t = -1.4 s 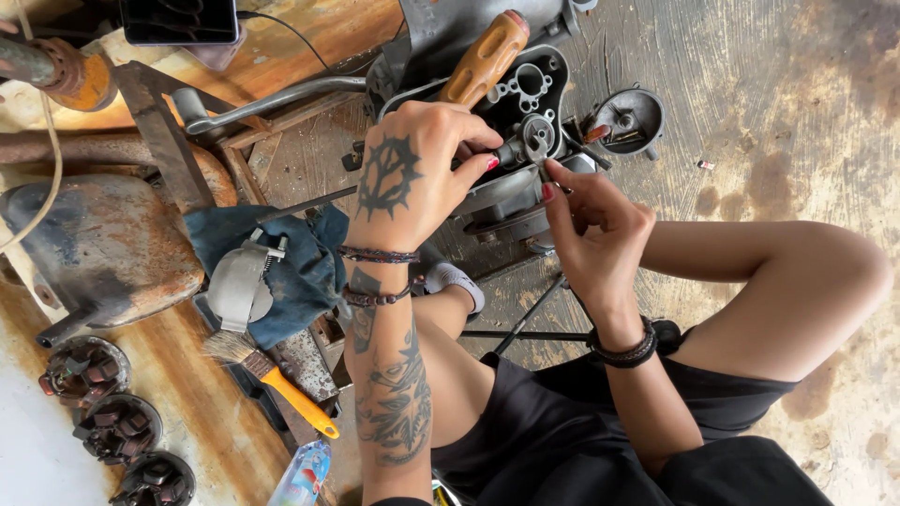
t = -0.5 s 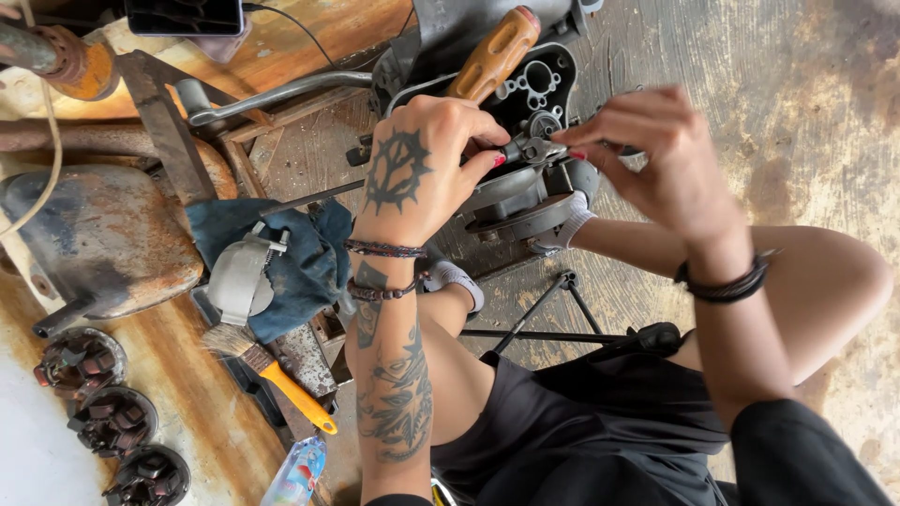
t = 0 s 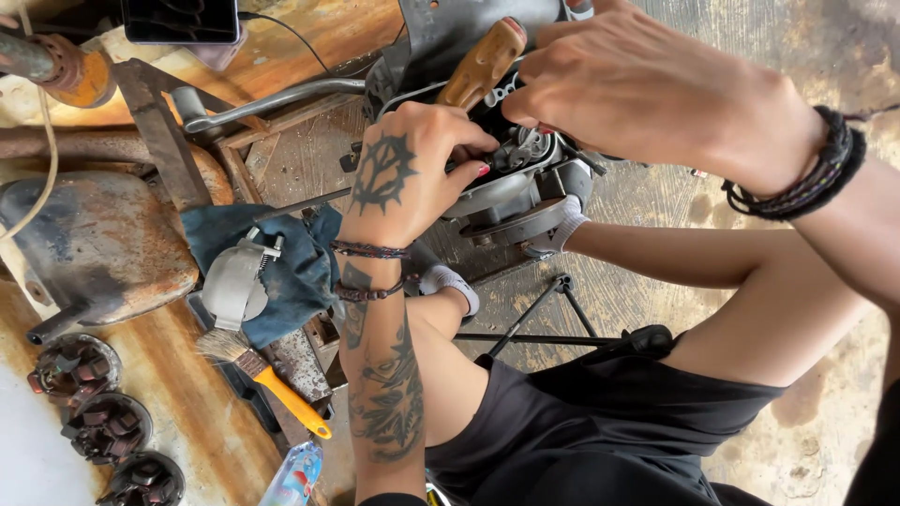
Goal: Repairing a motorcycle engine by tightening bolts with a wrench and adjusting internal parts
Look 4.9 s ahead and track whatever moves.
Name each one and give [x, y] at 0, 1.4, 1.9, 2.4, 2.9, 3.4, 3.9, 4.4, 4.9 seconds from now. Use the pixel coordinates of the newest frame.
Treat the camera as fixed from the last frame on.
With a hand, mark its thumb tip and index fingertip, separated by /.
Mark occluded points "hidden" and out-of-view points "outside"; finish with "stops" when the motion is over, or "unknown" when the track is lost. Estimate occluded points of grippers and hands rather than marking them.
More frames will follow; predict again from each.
silver combination wrench: [541, 131] [538, 195] [574, 181] [603, 197] [576, 179] [577, 176] [575, 168] [569, 169] [574, 135]
left hand: [486, 165]/[494, 150] [489, 167]/[488, 156] [489, 169]/[490, 155] [488, 169]/[487, 154] [475, 162]/[488, 147] [512, 158]/[489, 144] [502, 148]/[489, 142] [501, 153]/[493, 144] [480, 124]/[475, 121]
right hand: [560, 108]/[588, 125] [540, 202]/[547, 212] [564, 193]/[567, 186] [617, 177]/[626, 155] [602, 172]/[615, 181] [602, 160]/[618, 172] [598, 155]/[602, 148] [587, 156]/[602, 140] [587, 115]/[610, 93]

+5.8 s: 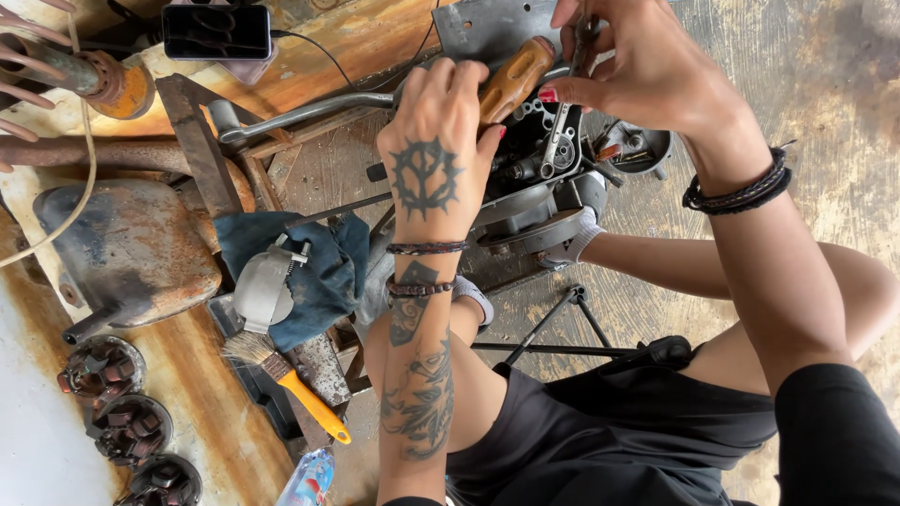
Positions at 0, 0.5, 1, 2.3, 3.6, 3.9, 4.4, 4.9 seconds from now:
silver combination wrench: [564, 107] [543, 79] [544, 222] [668, 211] [619, 117] [637, 126] [595, 216] [581, 210]
wooden-handled screwdriver: [503, 93] [335, 39] [138, 114] [393, 78] [613, 136] [602, 134] stops
left hand: [497, 133]/[477, 90] [349, 44]/[263, 2] [118, 121]/[73, 94] [434, 82]/[387, 59] [532, 104]/[526, 87] [496, 91]/[491, 72] [435, 84]/[444, 63] [480, 124]/[469, 90]
right hand: [556, 87]/[563, 31] [529, 88]/[534, 25] [523, 277]/[526, 264] [678, 184]/[664, 188] [596, 140]/[626, 134] [641, 103]/[641, 99] [595, 224]/[599, 218] [579, 220]/[577, 220]

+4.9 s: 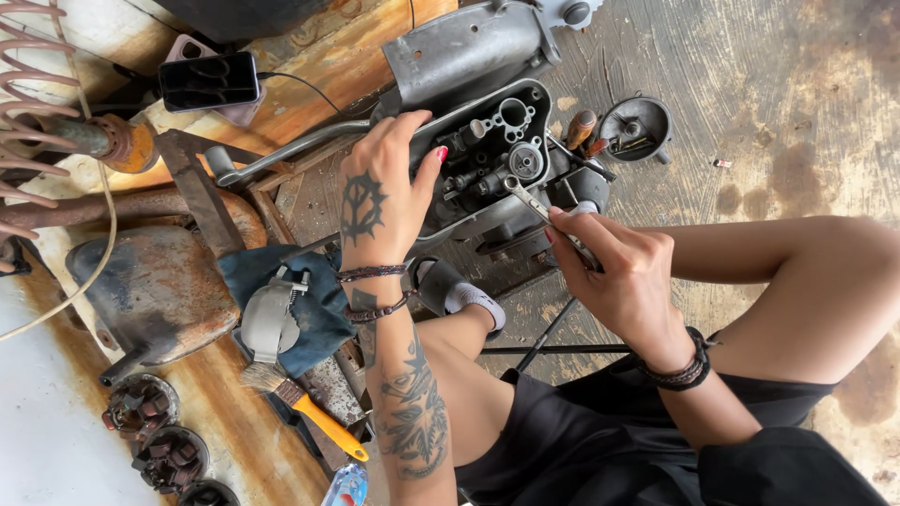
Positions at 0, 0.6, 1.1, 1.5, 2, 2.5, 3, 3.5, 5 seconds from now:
silver combination wrench: [548, 218] [534, 218] [560, 199] [552, 151] [490, 101] [464, 125] [505, 169] [543, 209] hidden
left hand: [442, 145]/[428, 113] [507, 173]/[425, 118] [506, 170]/[433, 113] [487, 142]/[434, 116] [532, 152]/[483, 122] [495, 144]/[436, 125] [396, 211]/[389, 214] [391, 148]/[371, 151] [407, 161]/[381, 125]
right hand: [548, 227]/[546, 228] [542, 242]/[543, 219] [571, 214]/[569, 207] [571, 143]/[554, 139] [500, 128]/[490, 110] [466, 161]/[457, 112] [461, 191]/[404, 172] [557, 234]/[546, 241] [446, 140]/[428, 131]

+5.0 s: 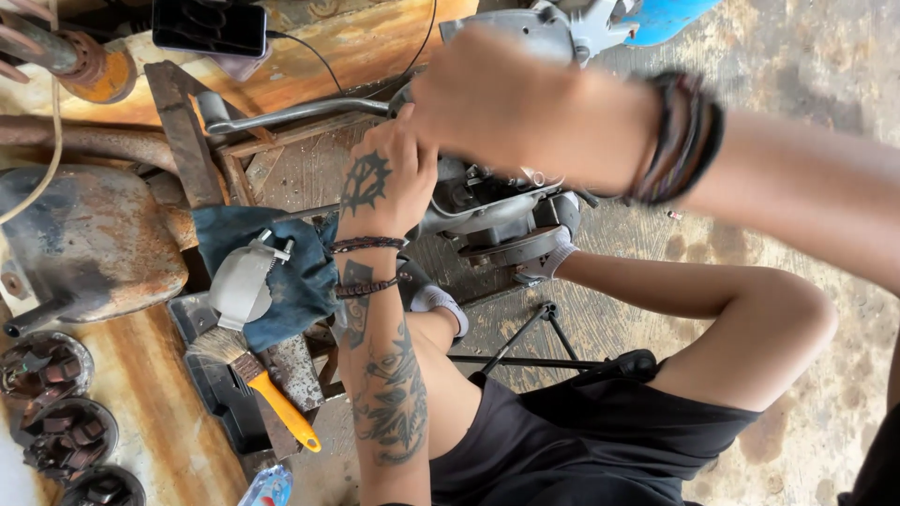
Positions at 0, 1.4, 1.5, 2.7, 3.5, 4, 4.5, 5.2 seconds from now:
silver combination wrench: hidden [585, 196] [583, 193] [564, 176] [572, 202] [563, 212] [560, 218] [571, 206]
left hand: [428, 148]/[410, 107] [438, 117]/[420, 151] [437, 118]/[419, 151] [431, 117]/[418, 143] [425, 118]/[418, 141] stops
right hand: [478, 132]/[459, 121] [596, 192]/[584, 194] [602, 205]/[589, 209] [602, 163]/[589, 170] [597, 211]/[587, 191] [588, 226]/[568, 213] [570, 235]/[562, 213] [579, 218]/[565, 207]

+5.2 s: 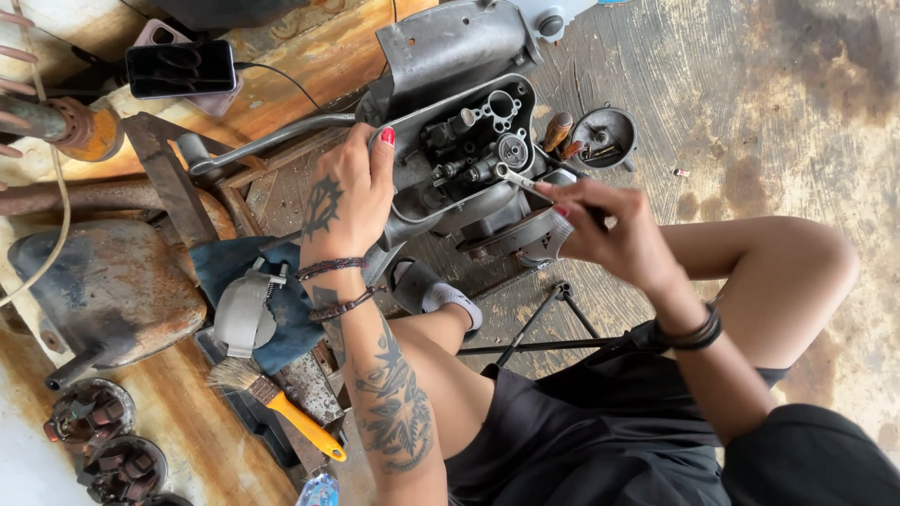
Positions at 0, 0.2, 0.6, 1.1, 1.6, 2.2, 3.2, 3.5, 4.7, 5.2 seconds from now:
silver combination wrench: [543, 193] [553, 176] [556, 159] [552, 148] [508, 114] [476, 210] [525, 220] [546, 206] [523, 110] [509, 155]
left hand: [383, 132]/[382, 154] [381, 132]/[383, 154] [393, 134]/[380, 162] [393, 132]/[381, 163] [399, 135]/[386, 160] [403, 135]/[387, 160] [393, 132]/[386, 150] [393, 133]/[388, 150] [403, 137]/[385, 160] [399, 137]/[385, 156]
right hand: [553, 203]/[536, 195] [562, 183]/[551, 173] [569, 161]/[566, 167] [567, 145]/[557, 149] [510, 108]/[518, 91] [444, 239]/[456, 227] [533, 297]/[532, 256] [553, 221]/[534, 193] [533, 103]/[533, 80] [437, 114]/[400, 121]

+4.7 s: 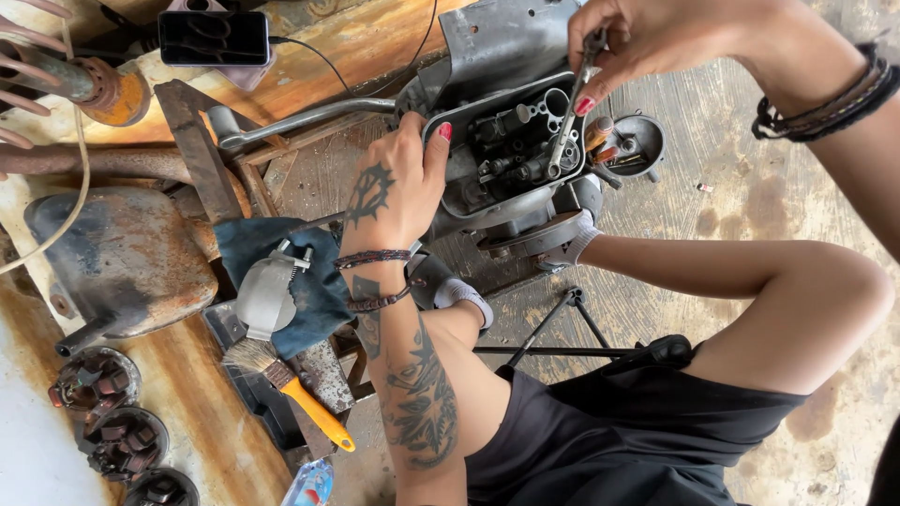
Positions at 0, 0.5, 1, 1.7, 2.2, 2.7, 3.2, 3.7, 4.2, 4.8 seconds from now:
silver combination wrench: [570, 112] [556, 158] [538, 221] [598, 199] [596, 126] [587, 168] [576, 216] [602, 148] [570, 114] [554, 221]
right hand: [581, 106]/[583, 82] [493, 111]/[451, 115] [521, 268]/[490, 266] [644, 220]/[633, 201] [619, 81]/[625, 47] [435, 142]/[462, 133] [620, 265]/[598, 277] [648, 74]/[648, 112] [592, 36]/[600, 17] [507, 279]/[558, 277]

